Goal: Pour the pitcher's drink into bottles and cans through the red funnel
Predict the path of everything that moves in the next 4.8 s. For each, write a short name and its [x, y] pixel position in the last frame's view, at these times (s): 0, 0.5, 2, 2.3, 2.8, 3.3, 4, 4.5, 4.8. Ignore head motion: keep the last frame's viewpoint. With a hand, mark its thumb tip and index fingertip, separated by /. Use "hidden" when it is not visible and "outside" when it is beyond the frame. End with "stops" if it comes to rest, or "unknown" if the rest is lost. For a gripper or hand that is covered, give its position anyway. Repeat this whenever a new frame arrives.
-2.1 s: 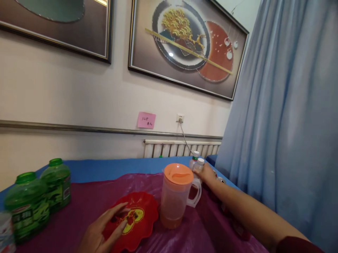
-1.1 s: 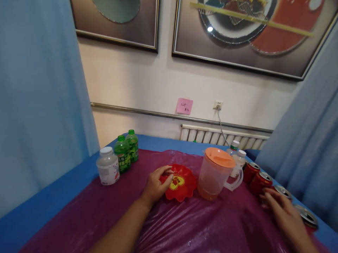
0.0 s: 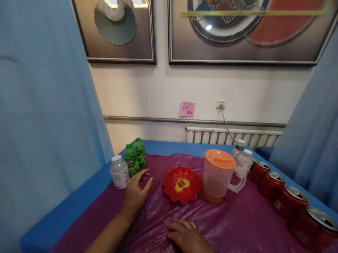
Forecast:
small clear bottle with white and red label: [120, 174] [121, 172] [180, 174] [180, 175] [180, 176] stops
white bottle cap: [117, 159] [117, 159] [192, 176] [192, 178] [193, 181] [193, 180] [193, 181] [193, 184] [194, 185]
left hand: [152, 178]/[149, 170] [130, 171]/[120, 171] [176, 180]/[179, 167] [176, 181]/[180, 168] [174, 183]/[181, 169] [174, 183]/[180, 169] [175, 182]/[181, 168] [174, 183]/[183, 170] [175, 185]/[183, 170]
right hand: outside/[164, 239] outside/[163, 245] [191, 183]/[194, 168] [192, 185]/[190, 172] [194, 186]/[191, 177] [192, 186]/[192, 178] [193, 188]/[192, 177] [196, 192]/[192, 178] [197, 193]/[193, 179]

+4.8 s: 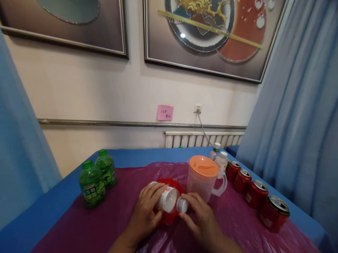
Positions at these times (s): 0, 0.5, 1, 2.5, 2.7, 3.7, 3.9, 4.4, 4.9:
small clear bottle with white and red label: [166, 197] [165, 195] [159, 190] [163, 192] [163, 193] [163, 197] stops
white bottle cap: [183, 205] [186, 221] [190, 232] [192, 237] stops
clear pitcher with orange lid: [202, 180] [202, 180] [202, 180] [196, 180] [191, 175] [189, 172] [189, 172] [187, 170] [185, 172]
left hand: [159, 208]/[168, 188] [162, 205]/[161, 185] [161, 197]/[155, 183] [164, 204]/[160, 184] [164, 205]/[160, 185] [165, 207]/[162, 186] [166, 208]/[163, 187] stops
right hand: [186, 213]/[180, 198] [189, 229]/[184, 218] [197, 243]/[194, 235] [202, 151]/[212, 160] [195, 149]/[208, 155] [185, 148]/[203, 148] [185, 148]/[203, 147] [182, 147]/[200, 145] [180, 148]/[198, 147]

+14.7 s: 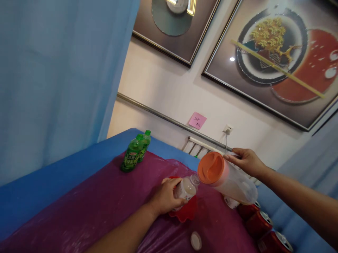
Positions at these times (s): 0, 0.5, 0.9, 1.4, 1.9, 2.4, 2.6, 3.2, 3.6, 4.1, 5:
small clear bottle with white and red label: [186, 190] [186, 189] [186, 188] [185, 185] [183, 181] [184, 183] [183, 186] [189, 189] [190, 190] stops
white bottle cap: [196, 241] [196, 241] [196, 241] [196, 241] [195, 232] [204, 202] [204, 178] [202, 186] [198, 187] [200, 190] [198, 192]
clear pitcher with orange lid: [227, 177] [223, 180] [226, 184] [229, 188] [234, 188] stops
left hand: [185, 204]/[186, 184] [185, 203]/[185, 181] [184, 198]/[184, 177] [185, 192]/[183, 174] [186, 187]/[180, 170] [184, 189]/[181, 172] [183, 191]/[181, 174] [187, 201]/[190, 179] [190, 202]/[191, 182] [187, 204]/[190, 183] [190, 207]/[192, 185]

